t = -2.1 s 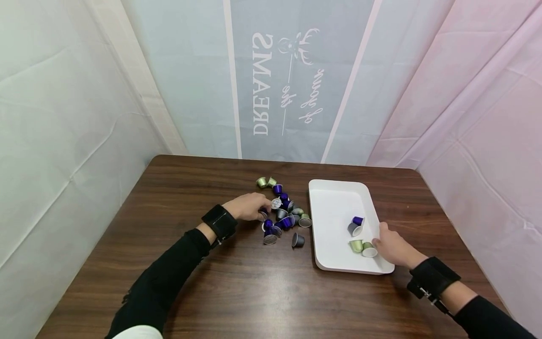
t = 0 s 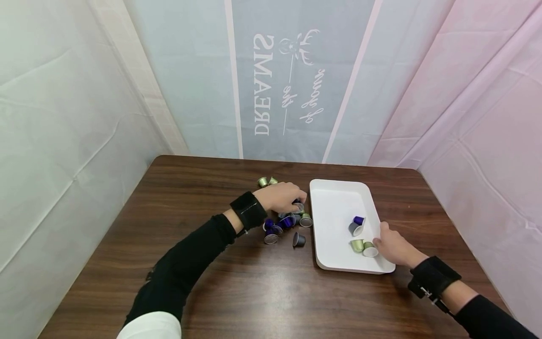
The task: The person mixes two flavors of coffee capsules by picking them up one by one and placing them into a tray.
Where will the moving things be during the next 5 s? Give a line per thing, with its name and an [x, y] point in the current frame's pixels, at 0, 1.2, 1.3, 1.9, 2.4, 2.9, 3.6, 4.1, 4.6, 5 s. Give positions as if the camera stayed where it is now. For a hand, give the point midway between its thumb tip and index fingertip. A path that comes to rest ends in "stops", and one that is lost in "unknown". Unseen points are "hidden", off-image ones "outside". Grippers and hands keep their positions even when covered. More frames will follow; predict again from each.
purple coffee capsule: [298, 207] [333, 222] [336, 225] [347, 239] [349, 245] [351, 251] stops
purple coffee capsule: [268, 225] [268, 225] [268, 225] [268, 225] [268, 225] [268, 225] [268, 225] [270, 223] [266, 223] [264, 214]
left hand: [305, 209] [340, 226] [343, 228] [353, 242] [355, 248] [344, 233] [291, 216] [277, 228] [272, 227] [270, 218]

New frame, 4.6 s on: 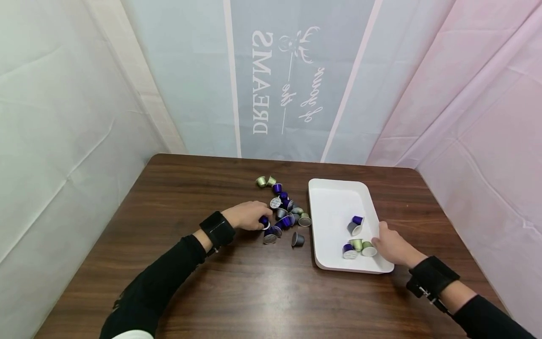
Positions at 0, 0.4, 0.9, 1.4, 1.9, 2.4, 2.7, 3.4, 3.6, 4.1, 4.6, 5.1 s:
purple coffee capsule: [264, 222] [262, 214] [275, 202] [293, 200] [311, 203] [326, 211] [332, 216] [342, 224] [344, 226] [347, 229] [341, 238] [341, 238]
left hand: [270, 227] [269, 217] [282, 206] [300, 203] [318, 209] [334, 216] [341, 221] [349, 229] [352, 232] [355, 235] [337, 216] [296, 216]

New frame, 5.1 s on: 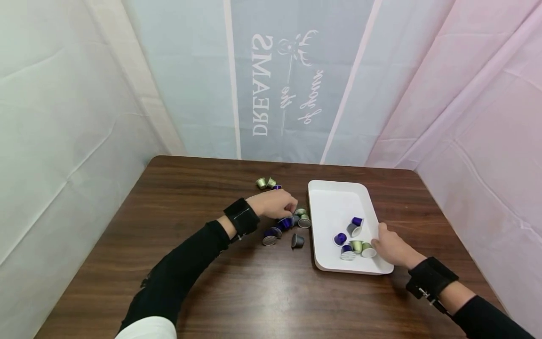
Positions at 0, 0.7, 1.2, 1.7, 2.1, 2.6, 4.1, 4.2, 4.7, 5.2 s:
purple coffee capsule: [269, 238] [269, 238] [266, 236] [260, 227] [263, 210] [280, 202] [327, 209] [329, 210] [337, 217] [341, 221]
left hand: [296, 216] [281, 233] [273, 239] [267, 232] [271, 214] [288, 205] [335, 215] [337, 216] [344, 222] [348, 226]

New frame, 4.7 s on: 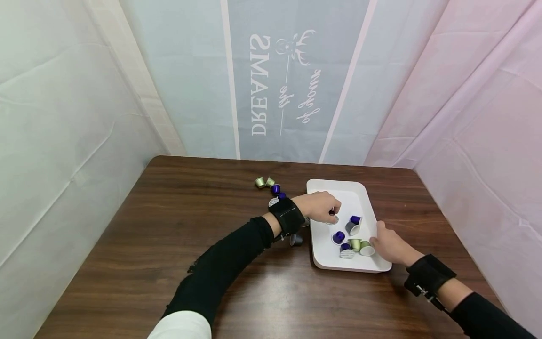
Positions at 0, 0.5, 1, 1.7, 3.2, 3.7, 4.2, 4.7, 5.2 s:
purple coffee capsule: [333, 215] [337, 219] [317, 227] stops
gray coffee capsule: hidden hidden hidden hidden [276, 216] [274, 215] [276, 211] [286, 205] [299, 200]
left hand: [341, 220] [345, 224] [338, 217] [304, 211] [283, 221] [280, 221] [283, 216] [293, 209] [306, 205]

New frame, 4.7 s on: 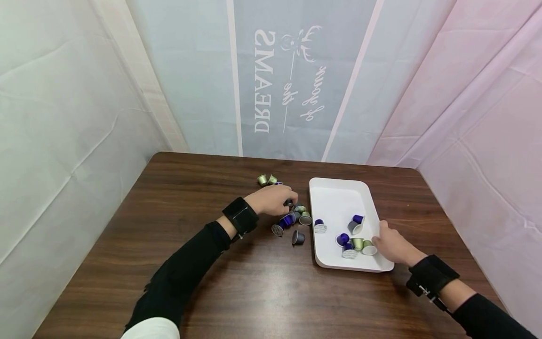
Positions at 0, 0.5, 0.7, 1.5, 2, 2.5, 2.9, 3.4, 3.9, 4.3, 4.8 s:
gray coffee capsule: [289, 203] [302, 198] [308, 198] [334, 202] [343, 210] [344, 211] [349, 221] stops
left hand: [296, 207] [310, 203] [315, 202] [343, 207] [352, 217] [354, 217] [347, 211] [320, 205] [301, 208] [292, 218] [288, 229]

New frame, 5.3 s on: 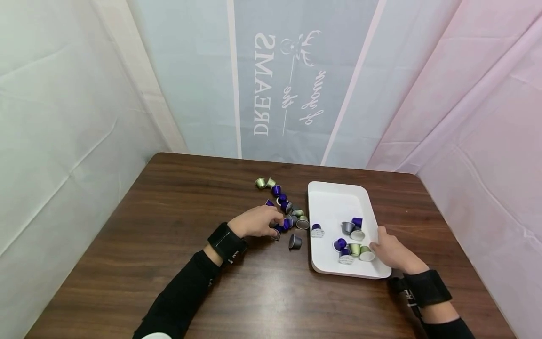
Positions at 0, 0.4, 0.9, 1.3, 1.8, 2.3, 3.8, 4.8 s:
purple coffee capsule: [277, 231] [276, 230] [275, 229] [275, 223] [287, 212] [304, 204] [337, 214] [340, 228]
left hand: [284, 234] [284, 234] [284, 233] [283, 227] [296, 216] [312, 209] [345, 220] [345, 222]

